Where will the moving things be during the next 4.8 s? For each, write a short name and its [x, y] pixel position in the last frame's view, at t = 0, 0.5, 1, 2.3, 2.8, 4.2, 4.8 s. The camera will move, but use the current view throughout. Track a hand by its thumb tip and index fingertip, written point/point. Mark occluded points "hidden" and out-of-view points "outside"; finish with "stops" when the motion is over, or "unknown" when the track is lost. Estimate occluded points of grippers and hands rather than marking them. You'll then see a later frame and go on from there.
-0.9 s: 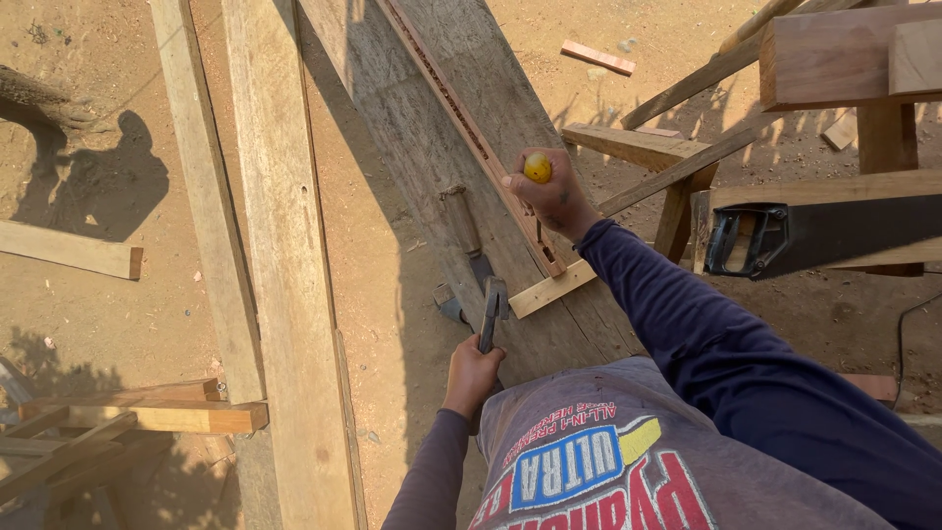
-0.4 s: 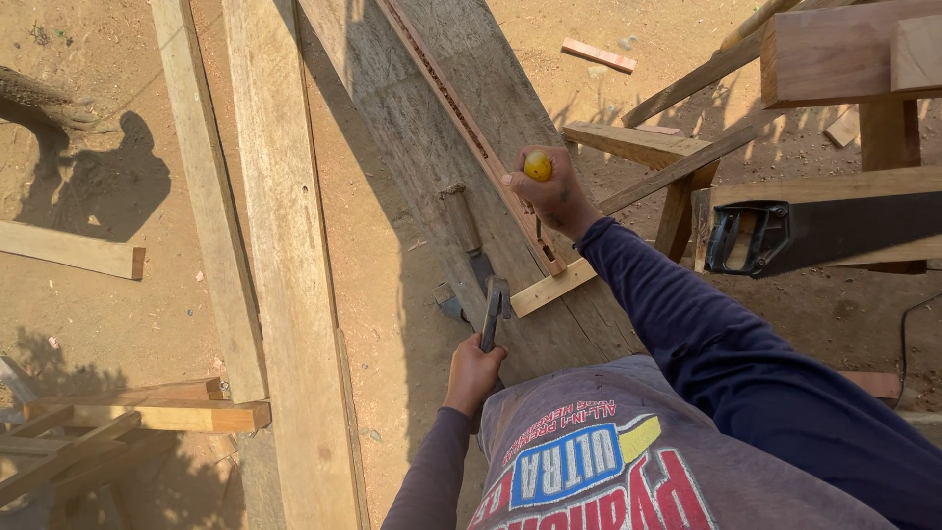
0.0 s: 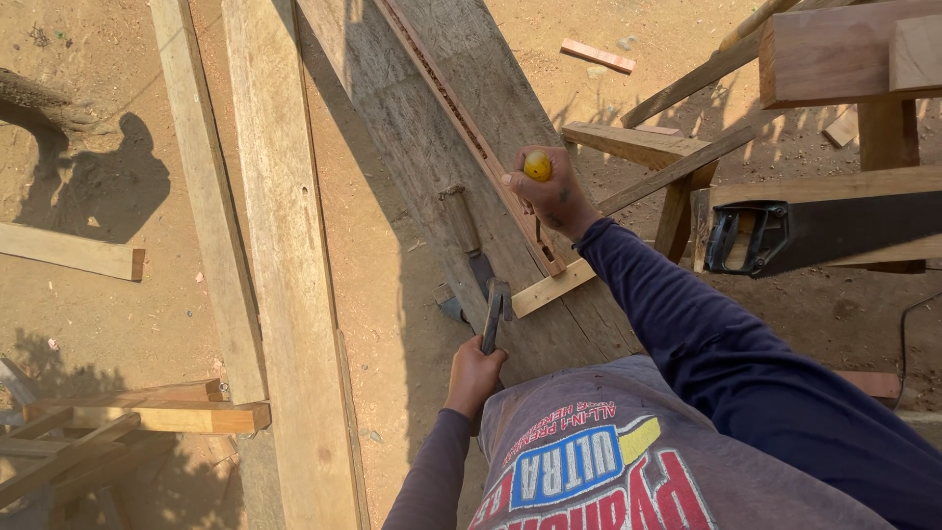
claw hammer: [492, 315] [467, 280] [475, 165] [466, 175] [464, 180] [499, 213] [499, 214]
yellow-handled chisel: [537, 180] [532, 179] hidden [521, 177] [548, 222] [556, 179] [557, 179]
left hand: [503, 351]/[494, 358] [482, 313]/[473, 322] [460, 202]/[441, 204] [445, 217]/[436, 214] [453, 221]/[445, 220] [493, 249]/[482, 244] [494, 249]/[483, 245]
right hand: [507, 178]/[526, 190] [503, 175]/[523, 187] [489, 179]/[505, 182] [484, 178]/[499, 188] [516, 226]/[539, 229] [527, 175]/[542, 186] [527, 174]/[544, 189]

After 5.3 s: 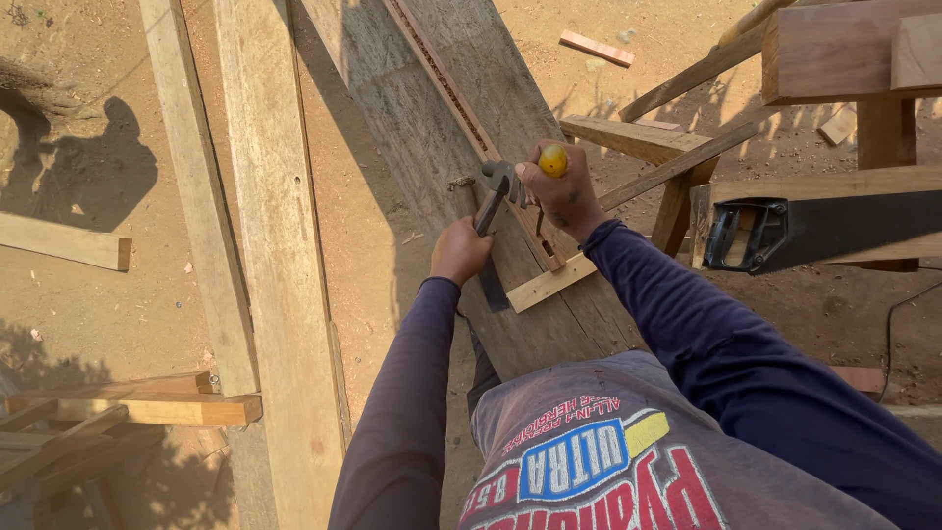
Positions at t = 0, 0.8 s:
claw hammer: [493, 203] [462, 172]
left hand: [487, 239]/[476, 236] [469, 210]/[453, 219]

